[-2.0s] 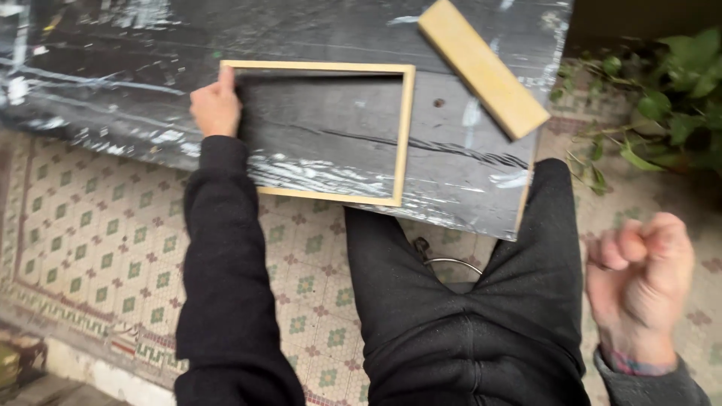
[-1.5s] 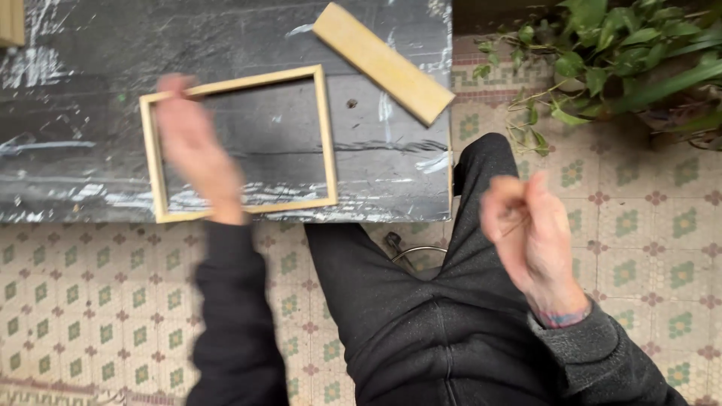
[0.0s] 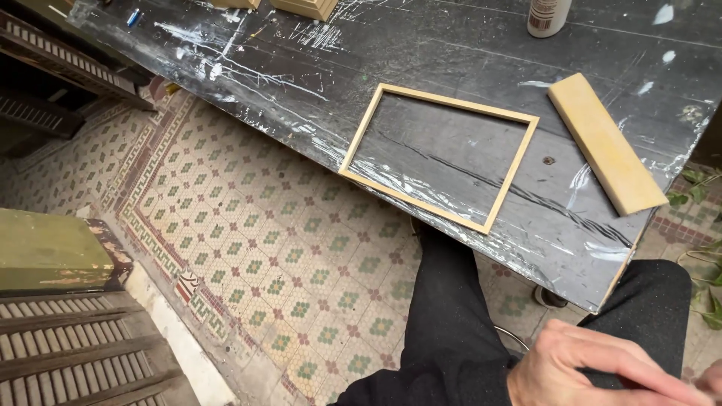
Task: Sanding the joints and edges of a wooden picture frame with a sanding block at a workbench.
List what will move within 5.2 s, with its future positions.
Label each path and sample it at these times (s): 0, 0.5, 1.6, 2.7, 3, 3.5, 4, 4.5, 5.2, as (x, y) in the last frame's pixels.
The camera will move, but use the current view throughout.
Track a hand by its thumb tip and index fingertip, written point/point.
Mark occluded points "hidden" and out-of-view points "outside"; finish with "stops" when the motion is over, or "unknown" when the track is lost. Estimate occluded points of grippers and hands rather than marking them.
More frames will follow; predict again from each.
rectangular wooden picture frame: (440, 156) (440, 156) (468, 186) (470, 186) (475, 185) stops
yellow sanding block: (606, 144) (606, 144) (579, 259) (574, 275) (575, 255) (581, 271) (551, 279) (533, 265) (549, 258)
left hand: outside/(652, 394) (594, 365)/(598, 375) (494, 283)/(502, 259) (489, 269)/(497, 260) (490, 271)/(495, 267) stops

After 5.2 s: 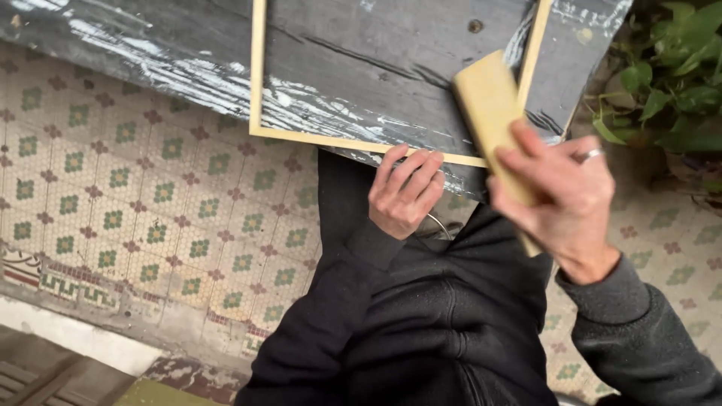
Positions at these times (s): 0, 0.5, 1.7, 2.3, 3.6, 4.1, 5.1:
yellow sanding block: (505, 149) (501, 159) (533, 137) (506, 171) (510, 177) (499, 172) (483, 171)
right hand: (500, 192)/(511, 160) (511, 196)/(520, 161) (521, 198)/(526, 166) (524, 205)/(531, 176) (514, 203)/(523, 173) (508, 194)/(515, 162) (505, 197)/(513, 164)

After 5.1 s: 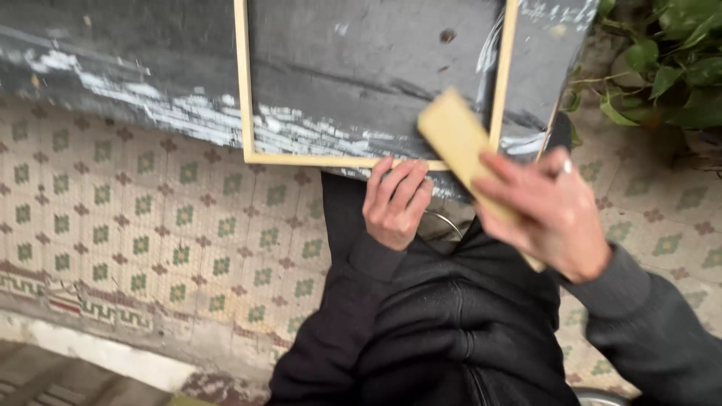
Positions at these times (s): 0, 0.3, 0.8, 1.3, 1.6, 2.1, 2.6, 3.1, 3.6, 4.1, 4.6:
rectangular wooden picture frame: (373, 72) (375, 76) (381, 78) (384, 75) (384, 75) (388, 71) (384, 84) (377, 71) (378, 69) (391, 56) (392, 63)
yellow sanding block: (483, 176) (498, 184) (491, 181) (524, 141) (512, 155) (521, 147) (526, 158) (622, 184) (625, 200) stops
left hand: (426, 183)/(427, 181) (427, 182)/(428, 181) (428, 180)/(430, 180) (430, 185)/(432, 183) (429, 187)/(432, 183) (430, 188)/(434, 184) (431, 189)/(432, 188) (457, 206)/(448, 168) (507, 202)/(498, 165) (491, 184)/(498, 154) (518, 164)/(503, 115)
right hand: (507, 200)/(512, 168) (513, 206)/(516, 176) (511, 208)/(510, 176) (509, 194)/(512, 161) (506, 204)/(510, 171) (511, 203)/(510, 168) (509, 204)/(511, 175) (605, 237)/(614, 210) (642, 226)/(645, 200) (655, 214)/(633, 186) (674, 212)/(624, 176)

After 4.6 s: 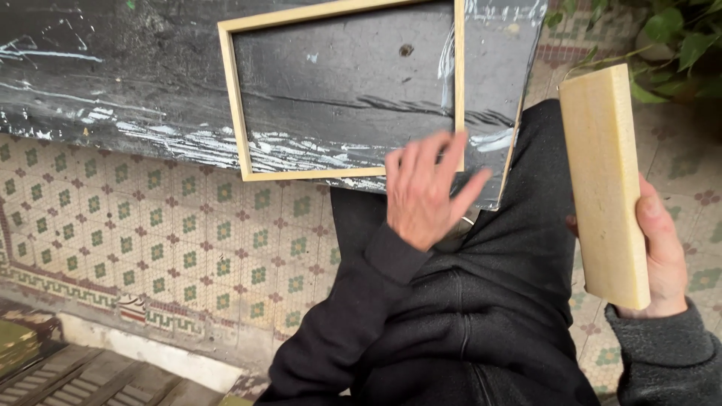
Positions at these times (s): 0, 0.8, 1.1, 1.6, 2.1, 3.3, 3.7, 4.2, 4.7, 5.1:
rectangular wooden picture frame: (346, 89) (369, 64) (383, 69) (381, 72) (384, 69) (390, 71) (377, 70) (378, 70) (376, 65) (386, 77)
yellow sanding block: (606, 186) (502, 121) (477, 162) (449, 151) (456, 157) (481, 149) (462, 183) (452, 184) (442, 171) (495, 163)
left hand: (483, 166)/(457, 122) (435, 212)/(426, 159) (420, 199)/(425, 173) (407, 190)/(418, 175) (407, 192)/(418, 177) (407, 191)/(416, 178) stops
right hand: (651, 200)/(608, 164) (504, 179)/(515, 135) (484, 204)/(487, 170) (477, 209)/(460, 182) (480, 215)/(467, 183) (473, 202)/(465, 174) (480, 205)/(468, 179) (477, 213)/(468, 185) (476, 211)/(460, 181) (491, 204)/(476, 175)

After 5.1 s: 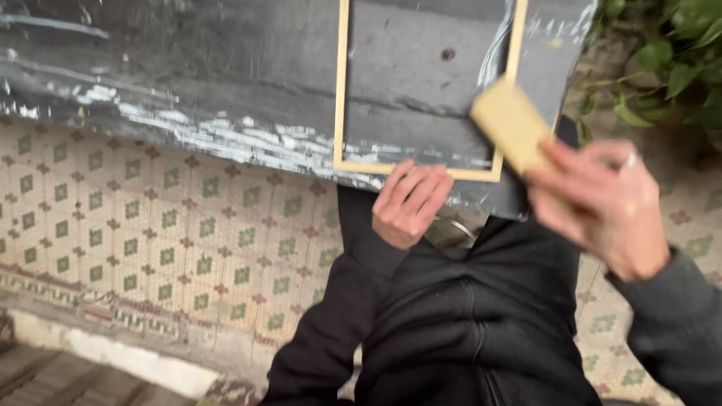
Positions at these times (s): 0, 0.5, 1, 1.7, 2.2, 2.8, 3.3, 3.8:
rectangular wooden picture frame: (429, 61) (422, 58) (417, 49) (432, 49) (430, 49) (430, 51) (430, 48) (417, 49)
yellow sanding block: (534, 158) (526, 172) (481, 174) (510, 128) (527, 135) (518, 134) (530, 152) (510, 169)
right hand: (524, 201)/(515, 169) (526, 204)/(520, 175) (511, 200)/(506, 169) (503, 189)/(499, 157) (510, 188)/(506, 157) (509, 190)/(508, 157) (521, 197)/(513, 167) (515, 199)/(506, 169)

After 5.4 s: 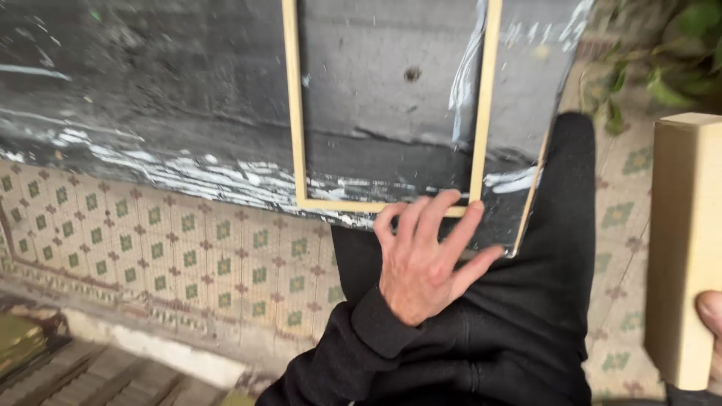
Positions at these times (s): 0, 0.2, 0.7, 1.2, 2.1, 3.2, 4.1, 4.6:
rectangular wooden picture frame: (390, 81) (392, 93) (352, 116) (368, 124) (355, 124) (372, 133) (356, 128) (358, 133)
yellow sanding block: (685, 250) (700, 235) (652, 241) (484, 201) (468, 220) (496, 198) (462, 222) (467, 232)
left hand: (495, 238)/(475, 192) (491, 142)/(470, 89) (331, 213)/(331, 190) (422, 225)/(432, 211) (416, 228)/(426, 217) (415, 233)/(426, 220) stops
right hand: (708, 294)/(681, 259) outside/(691, 228) (663, 302)/(665, 238) (491, 249)/(489, 220) (489, 258)/(477, 234) (488, 251)/(481, 227) (483, 259)/(471, 234) (488, 260)/(473, 235)

